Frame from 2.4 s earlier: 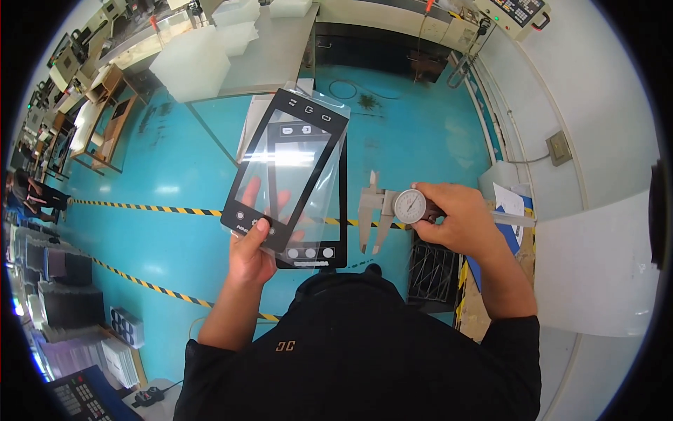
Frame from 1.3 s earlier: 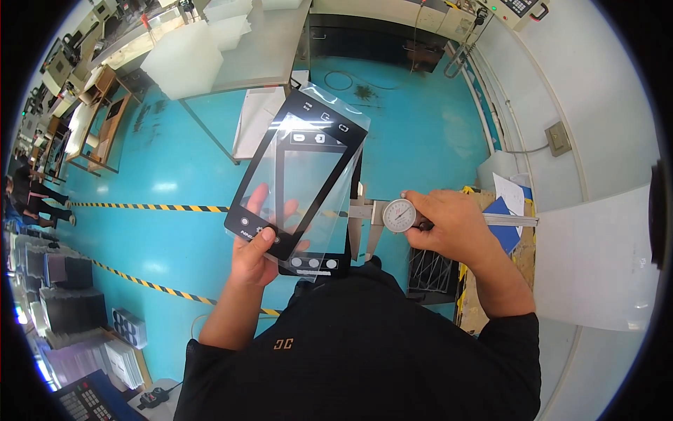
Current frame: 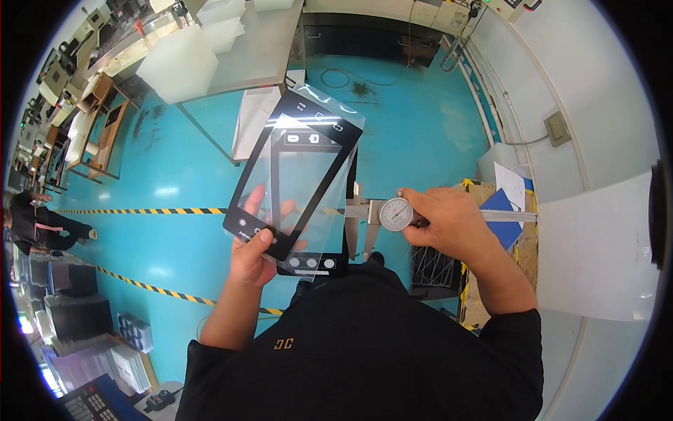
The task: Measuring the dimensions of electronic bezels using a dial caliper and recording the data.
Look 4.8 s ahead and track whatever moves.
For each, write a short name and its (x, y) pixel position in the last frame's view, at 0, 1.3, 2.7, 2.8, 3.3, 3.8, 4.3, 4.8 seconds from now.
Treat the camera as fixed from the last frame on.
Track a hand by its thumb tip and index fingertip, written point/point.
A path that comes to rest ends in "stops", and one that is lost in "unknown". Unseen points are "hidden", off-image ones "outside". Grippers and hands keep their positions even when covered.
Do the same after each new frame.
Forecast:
metal dial caliper: (396, 214) (395, 210) (340, 149) (347, 141) (349, 146) (377, 173) (367, 209) (370, 212)
clear sheet of black bezels: (298, 184) (298, 180) (302, 180) (303, 178) (312, 182) (284, 202) (275, 219) (281, 218)
left hand: (266, 233)/(260, 187) (270, 226)/(261, 182) (310, 170)/(314, 178) (308, 170)/(312, 176) (296, 150)/(279, 131) (270, 158)/(258, 156) (273, 171)/(251, 164) (282, 173)/(266, 166)
right hand: (411, 222)/(406, 196) (408, 217)/(403, 191) (319, 167)/(324, 164) (325, 163)/(328, 160) (329, 162)/(327, 163) (377, 219)/(376, 189) (384, 219)/(370, 189) (390, 221)/(374, 193)

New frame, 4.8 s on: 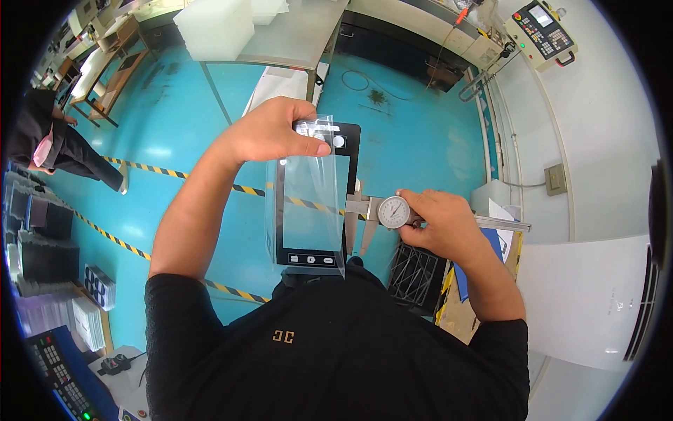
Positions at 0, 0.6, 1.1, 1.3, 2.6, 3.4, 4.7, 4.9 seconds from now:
metal dial caliper: (394, 212) (393, 212) (391, 210) (391, 209) (427, 169) (465, 179) (504, 178) (498, 171)
clear sheet of black bezels: (311, 197) (312, 198) (313, 194) (314, 193) (348, 175) (364, 208) (378, 193) (373, 191)
left hand: (325, 153)/(308, 141) (328, 154)/(308, 142) (330, 150)/(312, 139) (331, 150)/(312, 139) (345, 68)/(361, 110) (264, 184)/(309, 183) (272, 205)/(293, 172) (269, 206)/(289, 173)
right hand: (410, 223)/(403, 194) (405, 224)/(403, 197) (404, 220)/(401, 195) (404, 219)/(401, 194) (408, 178)/(406, 162) (443, 187)/(443, 189) (476, 178)/(474, 183) (470, 174)/(469, 178)

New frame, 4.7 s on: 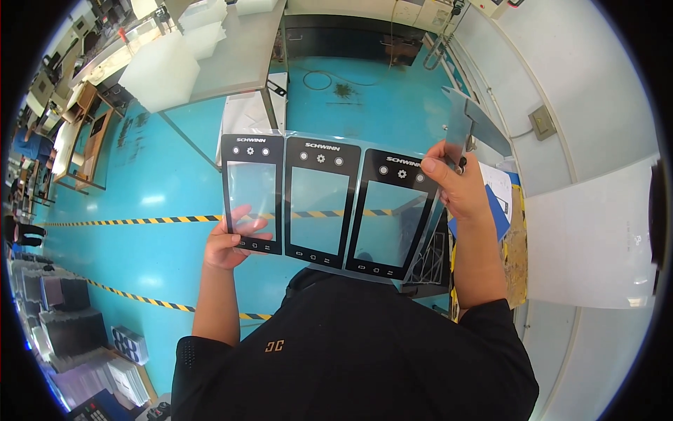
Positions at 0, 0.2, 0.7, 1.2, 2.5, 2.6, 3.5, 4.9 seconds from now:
metal dial caliper: (462, 145) (452, 139) (442, 123) (457, 132) (510, 268) (521, 276) (517, 294) (513, 314)
clear sheet of black bezels: (319, 205) (313, 205) (332, 184) (342, 183) (483, 260) (496, 275) (500, 282) hidden
blue clipboard folder: (494, 216) (494, 216) (494, 216) (494, 216) (494, 216) (494, 216) (490, 223) (508, 249)
left hand: (235, 240)/(247, 203) (234, 241)/(245, 204) (245, 207)/(264, 176) (250, 205)/(273, 174) (461, 264)/(468, 258) (478, 268)/(484, 269) (483, 202)/(479, 203) (460, 212)/(467, 219)
right hand: (426, 157)/(428, 161) (418, 153)/(422, 157) (420, 130)/(423, 138) (433, 138)/(435, 148) (498, 272)/(498, 270) (510, 282)/(510, 277) (513, 288)/(508, 295) (505, 310)/(501, 318)

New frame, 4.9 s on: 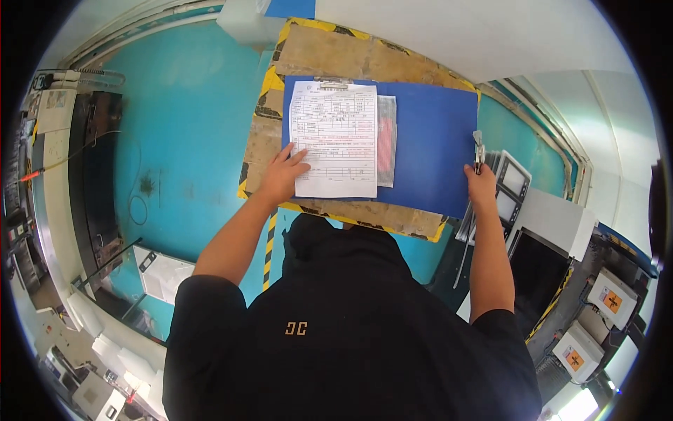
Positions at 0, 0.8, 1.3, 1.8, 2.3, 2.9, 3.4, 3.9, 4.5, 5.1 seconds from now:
left hand: (293, 177)/(306, 167) (303, 185)/(310, 156) stops

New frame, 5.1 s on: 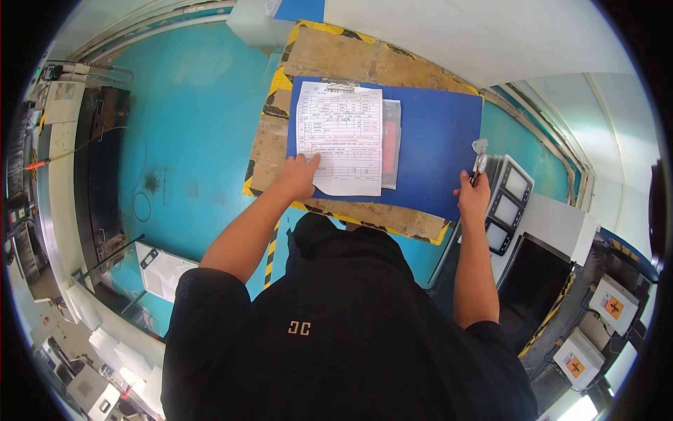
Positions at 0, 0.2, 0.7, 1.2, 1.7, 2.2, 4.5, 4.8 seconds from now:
metal dial caliper: (481, 163) (481, 164) (481, 163) (480, 163) (480, 164) (481, 163) (336, 194) (370, 209)
blue clipboard folder: (384, 148) (384, 148) (384, 148) (384, 148) (384, 148) (384, 148) (323, 136) (323, 136)
white technical drawing sheet: hidden hidden hidden hidden hidden hidden (290, 43) (295, 56)
left hand: (309, 186)/(315, 155) (308, 184)/(316, 155) (308, 186)/(317, 155) (309, 187)/(317, 155) (308, 186)/(316, 156) (308, 185)/(316, 155) (252, 23)/(246, 24) (284, 61)/(274, 34)
right hand: (464, 172)/(467, 174) (464, 171)/(467, 174) (464, 172)/(467, 174) (463, 172)/(466, 174) (463, 172)/(466, 175) (464, 172)/(466, 175) (354, 216)/(359, 205) (376, 229)/(381, 221)

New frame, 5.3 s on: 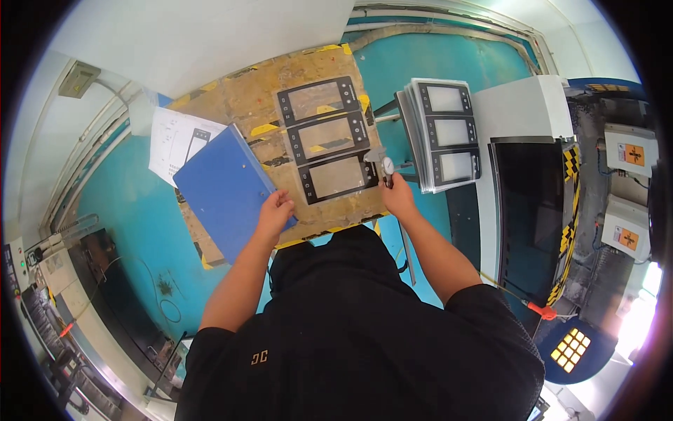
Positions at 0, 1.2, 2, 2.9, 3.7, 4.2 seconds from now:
metal dial caliper: (387, 167) (376, 164) (280, 119) (208, 235) (329, 127) (445, 139)
clear sheet of black bezels: (327, 137) (328, 138) (235, 206) (218, 223) (213, 252) (169, 192)
single black bezel: hidden hidden hidden (254, 211) (297, 198) (385, 183)
left hand: (291, 201)/(290, 192) (302, 172)/(298, 161) (225, 245)/(217, 235) (230, 239)/(228, 235) (179, 264)/(180, 264) (143, 208)/(146, 216)
right hand: (379, 183)/(388, 183) (372, 182)/(380, 181) (285, 153)/(293, 153) (234, 248)/(239, 228) (337, 174)/(354, 175) (434, 176)/(435, 184)

